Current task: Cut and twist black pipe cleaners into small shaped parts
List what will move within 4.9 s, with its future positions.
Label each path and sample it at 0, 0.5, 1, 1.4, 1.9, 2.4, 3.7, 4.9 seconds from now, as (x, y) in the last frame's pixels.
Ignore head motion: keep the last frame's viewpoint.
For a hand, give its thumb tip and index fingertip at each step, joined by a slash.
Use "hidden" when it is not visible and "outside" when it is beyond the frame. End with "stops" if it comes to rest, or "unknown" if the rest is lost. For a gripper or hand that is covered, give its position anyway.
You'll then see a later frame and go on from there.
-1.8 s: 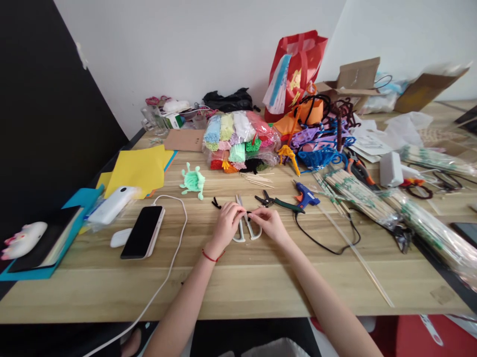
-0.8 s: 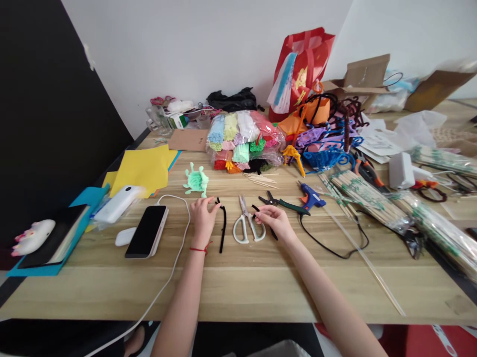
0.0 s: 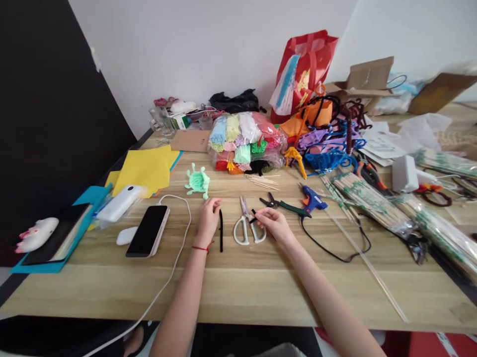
black pipe cleaner with twisted end: (255, 217) (252, 213) (249, 217) (249, 219) (254, 219) (256, 218) (253, 227) (253, 225)
short black pipe cleaner piece: (232, 209) (243, 215) (244, 219) (246, 221) hidden hidden hidden hidden
left hand: (219, 206)/(222, 201) (242, 209)/(240, 205) (246, 211)/(241, 206) (249, 213)/(242, 206) (251, 217)/(255, 213) (252, 220)/(259, 212) (251, 222)/(248, 230) (250, 216)/(250, 225)
right hand: (257, 216)/(257, 215) (256, 218)/(256, 211) (252, 220)/(251, 216) (253, 218)/(250, 217) (256, 216)/(253, 216) (257, 215)/(255, 215) (251, 227)/(253, 222) (252, 222)/(250, 225)

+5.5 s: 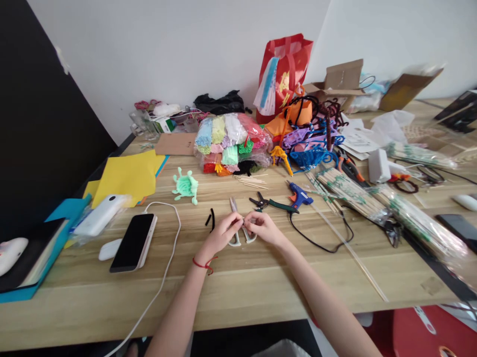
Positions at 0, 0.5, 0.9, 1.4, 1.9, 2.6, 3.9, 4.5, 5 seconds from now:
black pipe cleaner with twisted end: (246, 227) (249, 228) (255, 230) (248, 228) stops

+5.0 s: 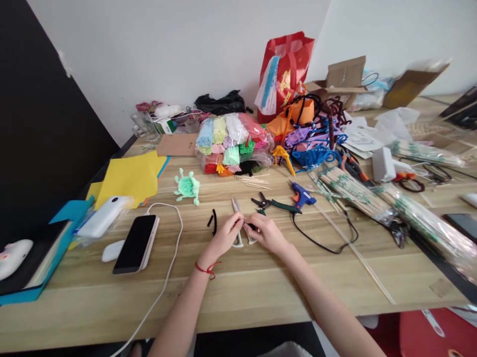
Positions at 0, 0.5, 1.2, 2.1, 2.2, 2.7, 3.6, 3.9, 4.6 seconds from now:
black pipe cleaner with twisted end: (250, 226) (248, 225) (244, 220) (247, 215) (247, 217) (246, 218) (246, 221) (246, 222) (250, 227)
left hand: (243, 221)/(244, 229) (244, 221)/(244, 227) (243, 222)/(243, 230) (248, 223)/(246, 224) (247, 224)/(245, 224) (242, 221)/(241, 220) (247, 223)/(243, 215) (244, 222)/(242, 221) (244, 225)/(246, 226)
right hand: (246, 229)/(243, 229) (246, 224)/(244, 227) (244, 231)/(242, 233) (249, 219)/(244, 211) (249, 219)/(243, 214) (250, 218)/(245, 213) (248, 220)/(246, 219) (248, 222)/(245, 222) (248, 224)/(247, 226)

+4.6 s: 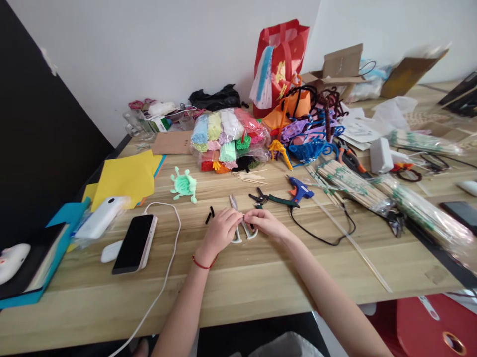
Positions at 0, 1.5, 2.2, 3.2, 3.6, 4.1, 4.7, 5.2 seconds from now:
black pipe cleaner with twisted end: (247, 223) (246, 223) (245, 220) (247, 225) (249, 241) (244, 211) (241, 215) (245, 213)
left hand: (241, 221)/(243, 222) (241, 219)/(243, 223) (241, 214)/(240, 222) (243, 222)/(241, 226) (243, 235)/(243, 229) (246, 216)/(245, 216) stops
right hand: (245, 220)/(244, 222) (244, 219)/(245, 220) (244, 222)/(240, 222) (244, 229)/(243, 229) (243, 239)/(240, 238) (247, 214)/(246, 206) (246, 217)/(239, 212) (247, 217)/(243, 213)

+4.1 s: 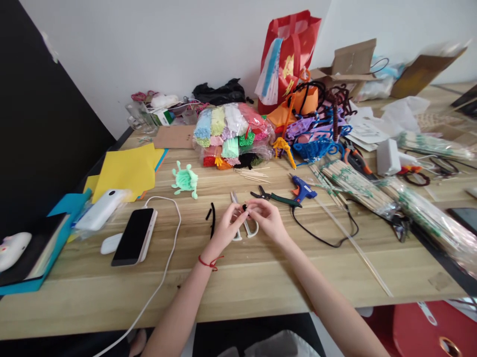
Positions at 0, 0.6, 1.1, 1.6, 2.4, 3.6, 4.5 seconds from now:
black pipe cleaner with twisted end: (245, 208) (243, 212) (247, 211) (246, 213) (244, 212) (251, 217) (246, 207)
short black pipe cleaner piece: (209, 214) (209, 214) (209, 214) (209, 214) (209, 214) hidden (216, 207)
long black pipe cleaner: (213, 224) (213, 224) (213, 224) (213, 224) (213, 224) (213, 224) (207, 211)
left hand: (248, 214)/(246, 214) (243, 214)/(241, 214) (246, 215)/(244, 216) (242, 214)/(242, 213) (240, 210)/(240, 210) (214, 205)/(212, 204) (217, 210)/(217, 205)
right hand: (249, 212)/(247, 204) (248, 215)/(240, 210) (249, 215)/(244, 211) (249, 214)/(246, 214) (250, 212)/(246, 209) (249, 214)/(249, 213) (249, 211)/(249, 206)

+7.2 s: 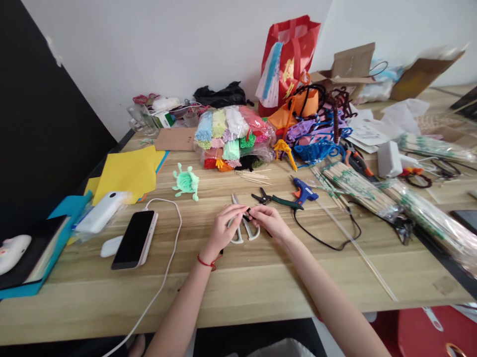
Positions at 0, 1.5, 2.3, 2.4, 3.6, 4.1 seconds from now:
black pipe cleaner with twisted end: (248, 215) (250, 225) (248, 221) (248, 222) (249, 226) (249, 230)
left hand: (241, 215)/(249, 211) (246, 221)/(246, 227) (246, 220)/(249, 222) (246, 220)/(249, 223) (246, 222)/(245, 229) (246, 221)/(242, 230)
right hand: (250, 214)/(247, 214) (248, 225)/(250, 227) (250, 223)/(252, 225) (250, 223)/(252, 225) (248, 225)/(248, 228) (246, 227)/(246, 230)

